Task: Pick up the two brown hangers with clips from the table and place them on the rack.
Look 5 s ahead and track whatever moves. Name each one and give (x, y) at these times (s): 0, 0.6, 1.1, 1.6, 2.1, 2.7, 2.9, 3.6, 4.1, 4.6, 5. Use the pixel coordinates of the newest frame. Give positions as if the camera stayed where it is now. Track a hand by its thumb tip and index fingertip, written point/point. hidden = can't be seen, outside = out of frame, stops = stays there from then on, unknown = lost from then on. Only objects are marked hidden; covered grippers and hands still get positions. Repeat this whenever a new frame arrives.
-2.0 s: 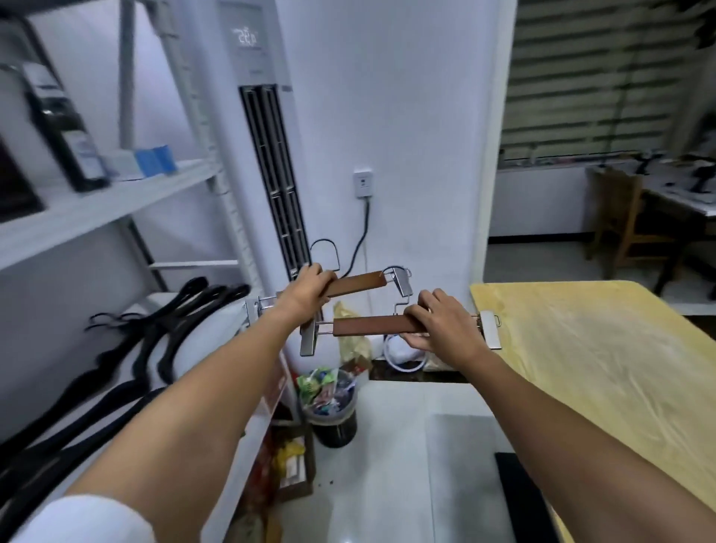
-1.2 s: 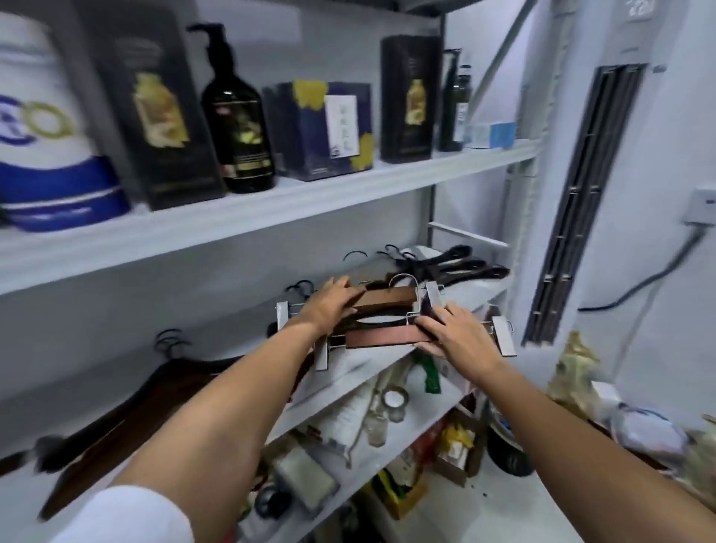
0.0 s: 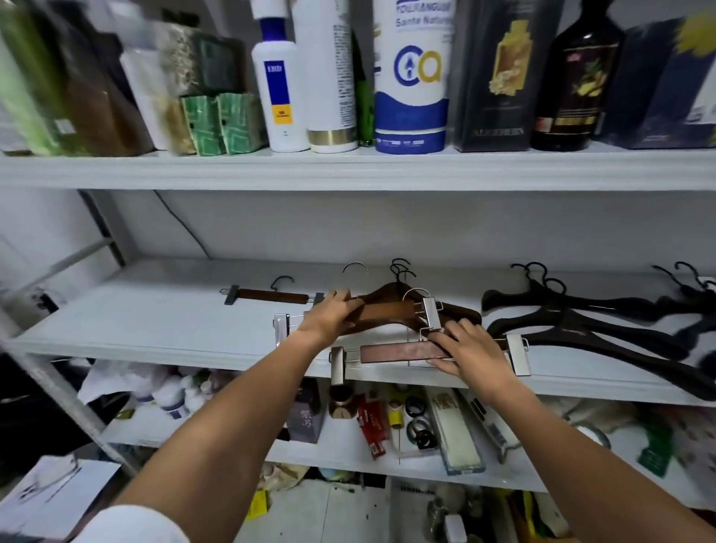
light brown wooden clip hanger: (356, 319) (256, 301) (223, 319) (221, 332) stops
reddish brown wooden clip hanger: (423, 350) (321, 327) (288, 329) (293, 316) (281, 294) (277, 281) (270, 268) (245, 271) (259, 285) (262, 292) (261, 304)
left hand: (350, 318)/(361, 295) (253, 306)/(268, 287) (223, 325)/(237, 311) (220, 340)/(235, 327) (231, 274)/(238, 264) (266, 292)/(271, 276) (270, 288)/(268, 279) (258, 283)/(257, 277) (238, 280)/(245, 259) (248, 292)/(253, 286) (247, 300)/(254, 292)
right hand: (433, 363)/(437, 340) (327, 336)/(335, 318) (296, 338)/(300, 322) (299, 324)/(305, 308) (287, 306)/(291, 289) (278, 296)/(286, 280) (272, 281)/(269, 263) (263, 286)/(276, 279) (273, 289)/(282, 279) (273, 296)/(283, 288) (270, 307)/(282, 297)

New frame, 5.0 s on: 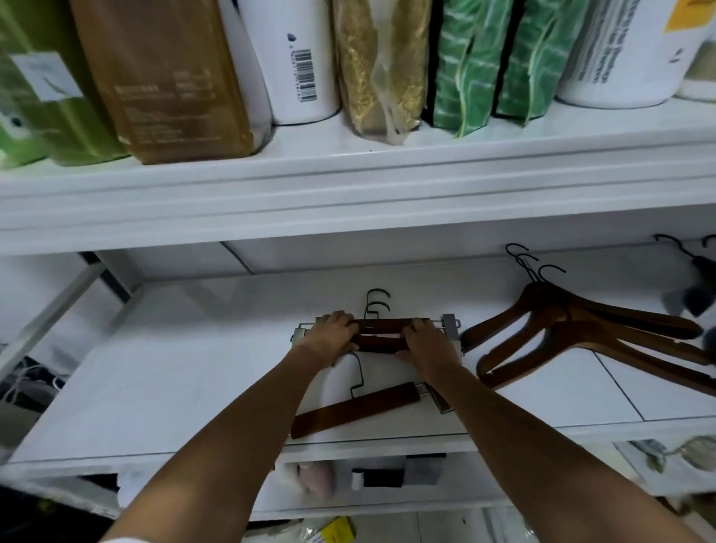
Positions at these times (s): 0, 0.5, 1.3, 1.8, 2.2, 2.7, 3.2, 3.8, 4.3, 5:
light brown wooden clip hanger: (356, 410) (356, 410) (354, 410) (360, 411) (363, 343) (382, 297) (388, 309) (388, 354) (381, 374) (381, 368)
left hand: (357, 341)/(356, 324) (358, 344)/(354, 327) (374, 414)/(368, 379) (364, 417)/(368, 385) (358, 345)/(362, 315) (388, 304)/(377, 284) (395, 313)/(395, 308) (362, 356)/(354, 334) (363, 373)/(359, 354) (369, 345)/(364, 330)
right hand: (396, 348)/(403, 328) (399, 344)/(399, 323) (428, 351)/(425, 331) (463, 349)/(453, 333) (478, 289)/(466, 272) (448, 307)/(452, 282) (425, 325)/(419, 294) (414, 358)/(408, 331) (401, 380)/(400, 356) (418, 341)/(422, 317)

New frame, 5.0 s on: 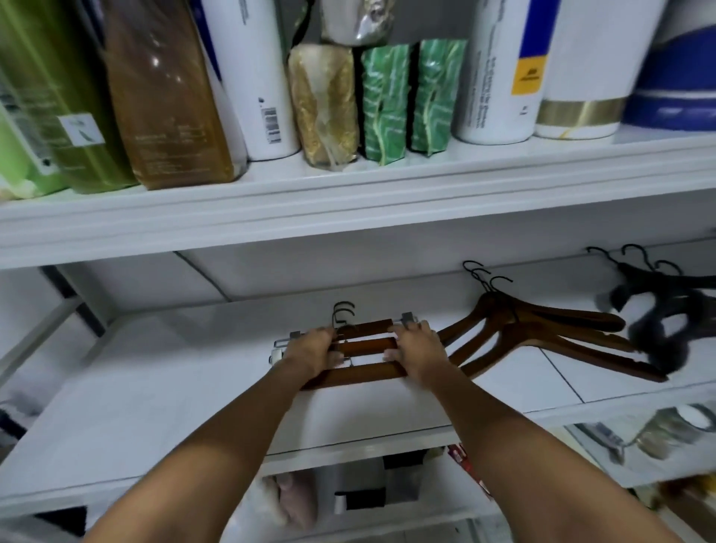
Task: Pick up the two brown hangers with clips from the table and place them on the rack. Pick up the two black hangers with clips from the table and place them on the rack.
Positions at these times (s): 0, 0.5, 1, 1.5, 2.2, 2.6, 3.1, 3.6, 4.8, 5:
left hand: (341, 354)/(337, 341) (519, 282)/(526, 244) outside outside unknown
right hand: (385, 346)/(388, 326) (566, 300)/(566, 269) outside unknown

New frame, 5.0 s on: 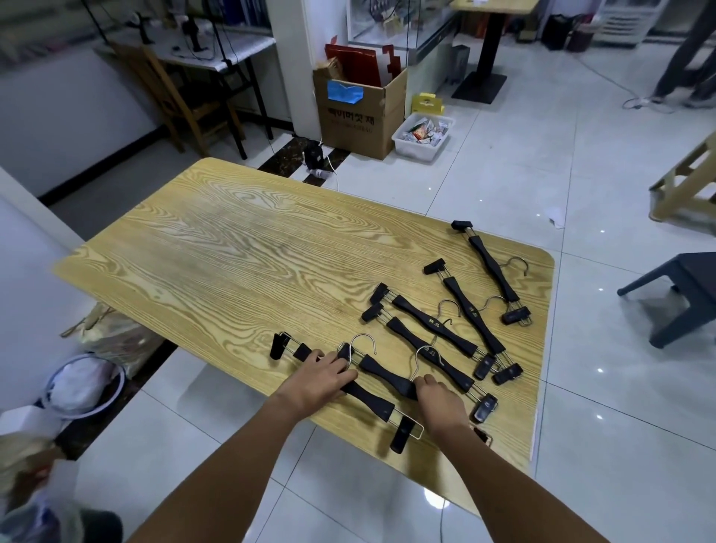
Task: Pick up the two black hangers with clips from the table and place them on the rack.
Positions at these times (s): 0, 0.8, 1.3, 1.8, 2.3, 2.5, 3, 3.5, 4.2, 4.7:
black clip hanger: (341, 382) (236, 339) (28, 389) outside hidden hidden hidden hidden hidden hidden
black clip hanger: (411, 391) (352, 302) (223, 272) outside hidden hidden hidden hidden hidden hidden
left hand: (340, 390)/(349, 371) (243, 339)/(249, 310) (59, 384)/(57, 346) outside unknown
right hand: (434, 402)/(420, 378) (346, 306)/(354, 290) (207, 283)/(226, 262) outside unknown

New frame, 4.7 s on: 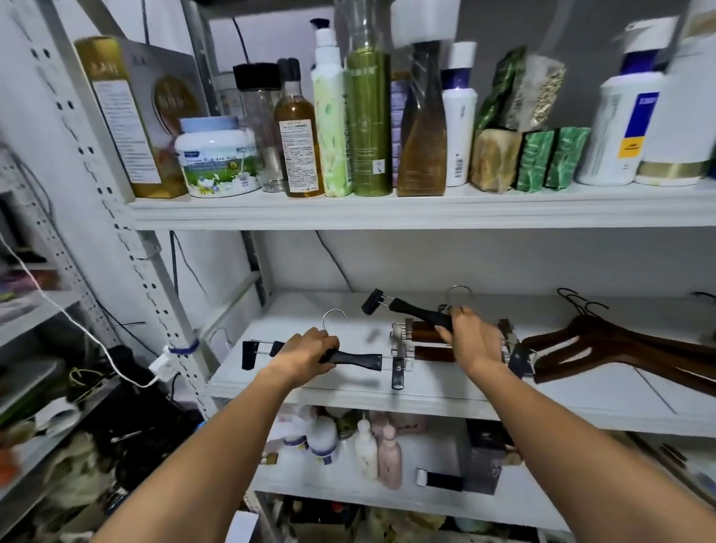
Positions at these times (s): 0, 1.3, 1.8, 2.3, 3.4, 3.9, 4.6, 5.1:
black clip hanger: (324, 356) (319, 342) (309, 341) (303, 335) (314, 323) (304, 324) (304, 324) hidden
black clip hanger: (444, 321) (360, 292) (342, 301) (324, 313) (318, 313) (318, 313) (318, 313) hidden
left hand: (335, 359)/(336, 345) (327, 353)/(331, 343) (316, 351)/(322, 341) (311, 345)/(318, 335) (318, 336)/(320, 316) (332, 306)/(337, 293) (504, 311)/(511, 286) outside
right hand: (438, 322)/(453, 317) (370, 329)/(378, 318) (347, 315)/(356, 311) (334, 329)/(341, 323) (345, 337)/(354, 321) (356, 315)/(363, 301) (539, 317)/(555, 298) outside

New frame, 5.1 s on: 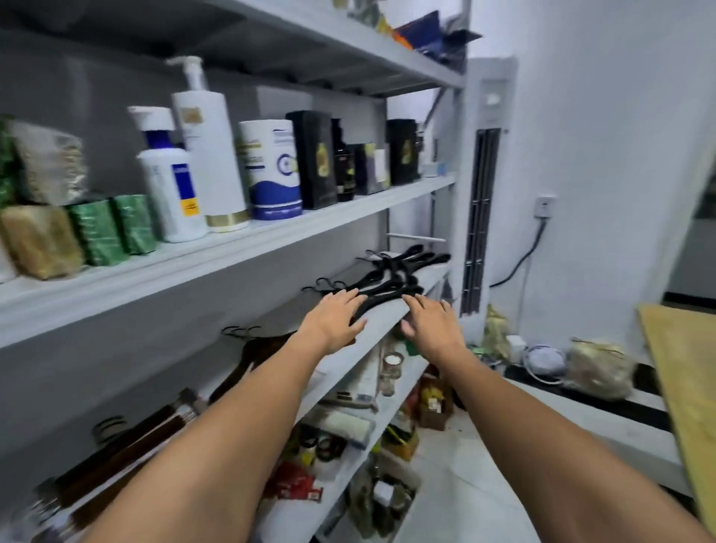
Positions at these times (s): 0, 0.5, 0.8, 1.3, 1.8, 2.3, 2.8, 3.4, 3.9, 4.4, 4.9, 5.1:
left hand: (366, 314)/(365, 290) (513, 308)/(513, 286) (590, 300)/(596, 280) (666, 328)/(681, 313) outside outside outside outside outside outside outside outside
right hand: (403, 317)/(405, 291) (573, 340)/(576, 314) (664, 347)/(670, 323) outside outside outside outside outside outside outside outside outside

